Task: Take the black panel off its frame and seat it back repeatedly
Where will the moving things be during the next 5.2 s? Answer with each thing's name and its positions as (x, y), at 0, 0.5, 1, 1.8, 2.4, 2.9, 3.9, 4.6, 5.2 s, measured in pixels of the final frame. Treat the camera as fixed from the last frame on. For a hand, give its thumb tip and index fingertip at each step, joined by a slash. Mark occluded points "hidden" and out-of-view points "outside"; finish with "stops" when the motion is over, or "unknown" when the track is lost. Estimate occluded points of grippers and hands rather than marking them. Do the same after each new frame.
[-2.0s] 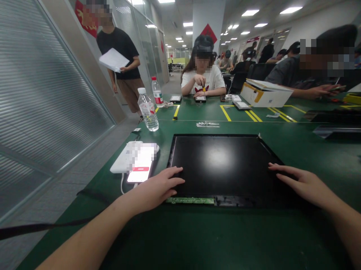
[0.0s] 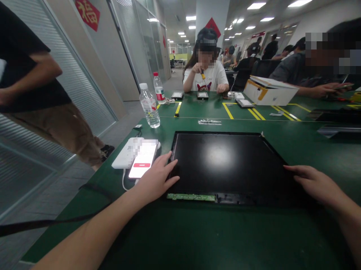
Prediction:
left hand: (176, 177)/(178, 163) (176, 190)/(184, 172) (176, 189)/(189, 179) (180, 189)/(178, 159) (172, 172)/(177, 160) (170, 169)/(178, 158) (178, 166)/(172, 151) (180, 168)/(176, 150) (181, 168)/(180, 149)

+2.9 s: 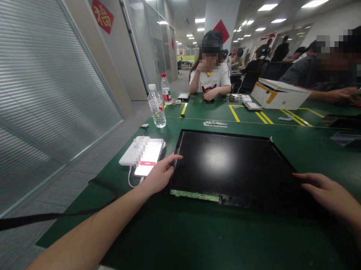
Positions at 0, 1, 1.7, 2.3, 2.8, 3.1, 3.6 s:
left hand: (174, 168)/(182, 158) (183, 166)/(177, 151) (185, 167)/(181, 150) (186, 168)/(185, 149) (183, 167)/(181, 151) (184, 166)/(183, 148) (184, 166)/(181, 146)

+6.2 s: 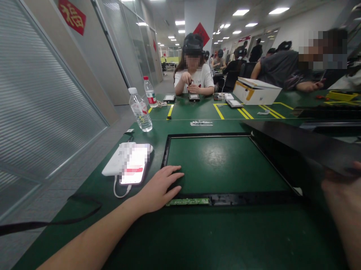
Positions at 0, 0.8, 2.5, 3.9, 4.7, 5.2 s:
black display panel: (313, 149) (311, 145) (304, 147) (284, 141) (257, 147) (239, 150)
left hand: (179, 188)/(185, 176) (178, 187)/(185, 176) (179, 187)/(186, 176) (176, 189)/(183, 174) (170, 168)/(167, 150) (162, 157)/(170, 153)
right hand: (353, 164)/(359, 164) (327, 167)/(338, 163) (312, 170)/(322, 163) (308, 156)/(319, 153) unknown

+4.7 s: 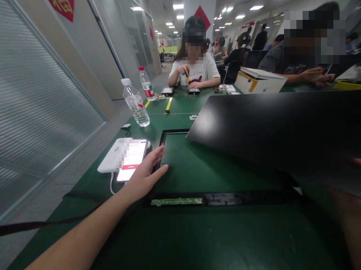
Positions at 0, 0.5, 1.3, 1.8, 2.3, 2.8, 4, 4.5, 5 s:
black display panel: (260, 141) (241, 146) (212, 148) (218, 148) (218, 149) (219, 150) (215, 152) (207, 156) (199, 154)
left hand: (167, 165)/(165, 146) (158, 153)/(168, 149) (157, 154)/(161, 140) (167, 160)/(166, 147) (168, 163)/(165, 153) (169, 165)/(166, 152) (169, 164)/(165, 152) (158, 157)/(159, 147) (151, 151)/(152, 142)

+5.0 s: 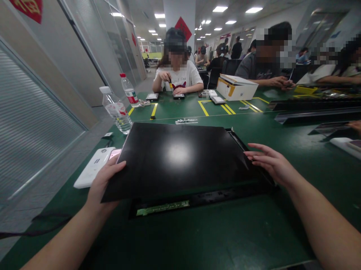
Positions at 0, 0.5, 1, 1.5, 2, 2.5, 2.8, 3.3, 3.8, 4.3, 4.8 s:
black display panel: (183, 157) (186, 159) (193, 160) (196, 160) stops
left hand: (133, 160)/(135, 150) (137, 163)/(137, 154) (147, 166)/(147, 158) (151, 167)/(151, 159) (148, 167)/(147, 156) (145, 167)/(145, 160) (147, 167)/(145, 161) (151, 166)/(144, 162) (151, 166)/(144, 162) (151, 166)/(146, 158) (150, 165)/(146, 158)
right hand: (251, 156)/(247, 146) (249, 155)/(247, 149) (253, 154)/(253, 151) (252, 155)/(253, 153) (252, 155)/(251, 154) (252, 155)/(251, 155) stops

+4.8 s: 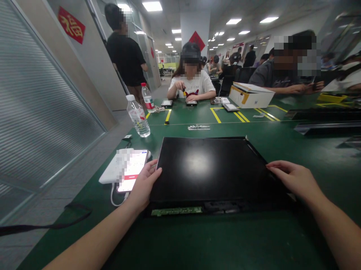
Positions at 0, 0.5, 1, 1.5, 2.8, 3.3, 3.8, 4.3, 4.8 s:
left hand: (166, 168)/(161, 160) (166, 168)/(161, 161) (165, 168)/(161, 161) (165, 168)/(160, 160) (165, 167)/(160, 161) (166, 170)/(161, 162) (165, 176)/(164, 168) stops

